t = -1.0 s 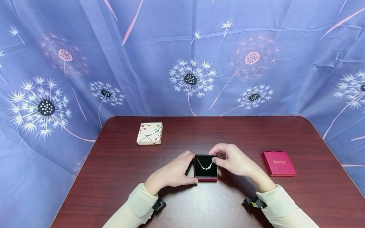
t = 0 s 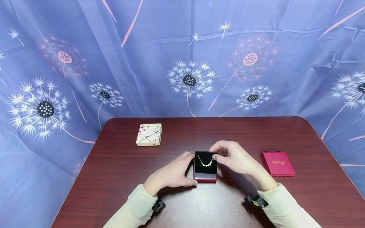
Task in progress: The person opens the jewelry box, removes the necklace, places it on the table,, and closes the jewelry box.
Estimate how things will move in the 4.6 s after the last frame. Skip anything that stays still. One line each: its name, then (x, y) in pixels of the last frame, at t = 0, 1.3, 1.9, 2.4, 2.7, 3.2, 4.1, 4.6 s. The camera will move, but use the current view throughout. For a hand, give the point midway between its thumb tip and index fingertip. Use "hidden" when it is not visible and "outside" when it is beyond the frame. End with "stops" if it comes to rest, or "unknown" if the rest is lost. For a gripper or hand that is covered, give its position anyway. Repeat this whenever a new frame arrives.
black foam jewelry insert: (206, 163) (206, 157) stops
silver chain necklace: (206, 165) (206, 159) (207, 158) (206, 158) (206, 158) (206, 157) stops
left hand: (200, 169) (200, 154) stops
right hand: (214, 155) (214, 150) (214, 149) (214, 148) (214, 148) (215, 146) (209, 160) (208, 161)

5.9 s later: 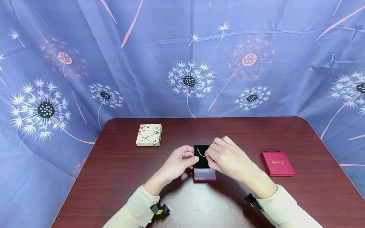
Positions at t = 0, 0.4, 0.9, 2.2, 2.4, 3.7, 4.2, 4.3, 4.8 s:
silver chain necklace: (203, 155) (202, 153) (202, 149) (197, 146) (198, 146) (197, 144) (198, 142) (199, 142) (201, 140)
right hand: (211, 156) (210, 153) (208, 149) (199, 143) (199, 142) (199, 142) (202, 141) (202, 140) (205, 139)

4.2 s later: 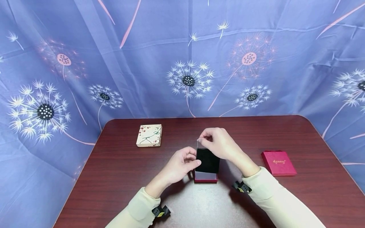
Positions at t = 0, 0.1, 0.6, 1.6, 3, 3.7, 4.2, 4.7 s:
silver chain necklace: (198, 142) (199, 142) (201, 140) (209, 139) (216, 138) stops
right hand: (202, 141) (202, 140) (205, 139) (212, 135) (221, 132) (222, 132) (220, 132) (218, 130)

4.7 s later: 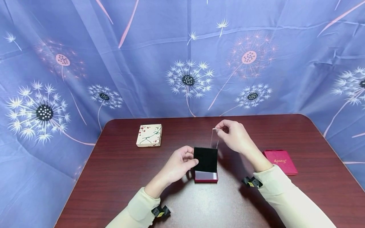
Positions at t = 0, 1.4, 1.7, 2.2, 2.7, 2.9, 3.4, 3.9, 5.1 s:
silver chain necklace: (215, 137) (214, 134) (214, 133) (222, 130) (227, 127) (230, 126) (234, 114) (229, 106) (226, 127)
right hand: (219, 130) (218, 129) (220, 125) (229, 116) (237, 107) (240, 102) (243, 93) (238, 85) (233, 117)

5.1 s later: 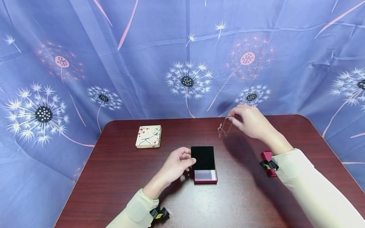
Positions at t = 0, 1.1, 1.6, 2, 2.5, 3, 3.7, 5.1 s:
silver chain necklace: (225, 127) (225, 138) (225, 141) (225, 142) (225, 144) (225, 144) (226, 145) (225, 141)
right hand: (232, 118) (232, 137) (232, 147) (233, 152) (233, 160) (234, 166) (234, 168) (229, 164)

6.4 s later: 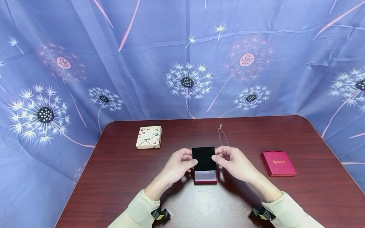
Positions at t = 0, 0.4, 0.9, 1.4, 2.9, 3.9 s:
black foam jewelry insert: (204, 158) (205, 158) (209, 160) (211, 164) (208, 168) (204, 169)
left hand: (198, 159) (198, 158) (199, 161) (199, 169) (199, 171) (200, 172)
right hand: (215, 157) (216, 158) (219, 158) (221, 162) (216, 167) (214, 168)

